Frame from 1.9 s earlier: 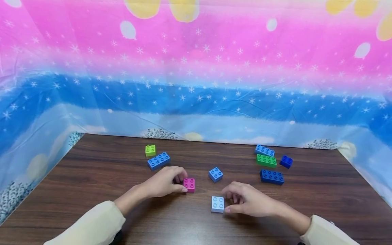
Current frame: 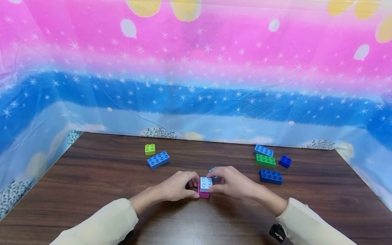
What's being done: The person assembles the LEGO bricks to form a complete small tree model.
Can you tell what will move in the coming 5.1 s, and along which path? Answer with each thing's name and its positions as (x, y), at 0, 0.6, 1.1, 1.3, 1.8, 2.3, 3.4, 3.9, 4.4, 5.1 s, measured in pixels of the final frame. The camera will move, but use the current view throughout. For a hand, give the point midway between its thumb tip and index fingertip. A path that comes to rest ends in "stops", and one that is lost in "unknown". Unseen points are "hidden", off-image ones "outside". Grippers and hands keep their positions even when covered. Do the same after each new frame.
light blue square brick: (213, 171) (213, 171) (213, 171) (213, 171) (213, 171) (213, 171) (215, 172) (216, 175) (219, 177) (208, 182)
right hand: (203, 181) (201, 183) (201, 183) (201, 184) (201, 184) (201, 184) (212, 169) (212, 171) (215, 173) (204, 179)

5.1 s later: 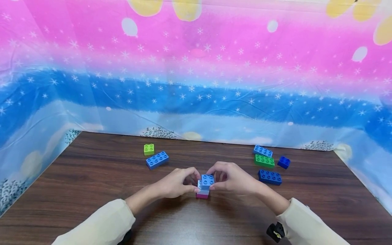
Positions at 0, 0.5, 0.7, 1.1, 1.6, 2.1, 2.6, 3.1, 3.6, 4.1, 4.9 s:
right hand: (204, 179) (201, 179) (201, 178) (201, 179) (201, 180) (201, 180) (201, 179) (208, 174) (238, 166) (256, 168) (255, 172)

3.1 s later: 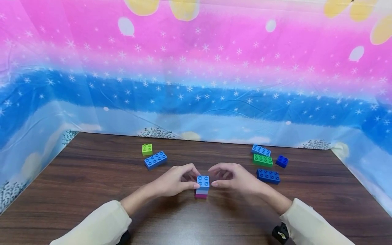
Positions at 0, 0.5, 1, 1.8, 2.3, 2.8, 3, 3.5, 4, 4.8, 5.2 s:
dark blue long brick: (268, 176) (268, 176) (266, 176) (265, 175) (252, 173) (228, 175) (221, 175) (214, 176) stops
right hand: (207, 174) (236, 166) (255, 167) (254, 172) (242, 170) (219, 172) (212, 173) (204, 175) stops

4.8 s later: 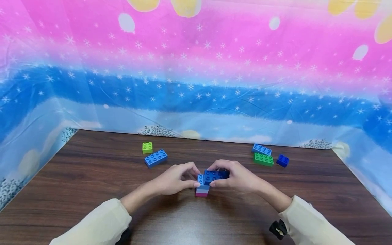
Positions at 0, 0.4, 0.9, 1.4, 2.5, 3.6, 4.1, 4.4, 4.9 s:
light blue long brick: (156, 158) (156, 158) (156, 158) (156, 158) (158, 158) (161, 166) (184, 174) (190, 174) (193, 177)
left hand: (196, 177) (196, 177) (196, 174) (175, 153) (158, 154) (161, 161) (181, 169) (188, 170) (192, 173)

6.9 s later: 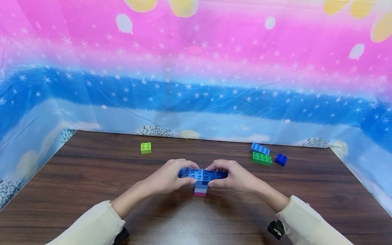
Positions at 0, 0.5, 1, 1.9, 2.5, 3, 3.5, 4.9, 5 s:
green long brick: (262, 159) (262, 159) (262, 159) (262, 159) (262, 159) (261, 158) (261, 157) (242, 162) (238, 161)
right hand: (203, 175) (203, 175) (203, 175) (228, 161) (259, 157) (257, 155) (252, 155) (233, 161) (229, 160)

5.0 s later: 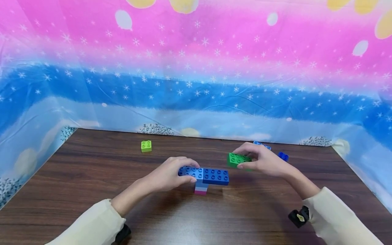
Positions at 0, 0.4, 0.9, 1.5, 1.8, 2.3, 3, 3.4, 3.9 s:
green long brick: (239, 160) (225, 163) (214, 167) (211, 170) stops
right hand: (230, 159) (216, 162) (205, 166) (203, 168) (202, 168) (202, 168) (202, 169) (202, 169) (209, 167)

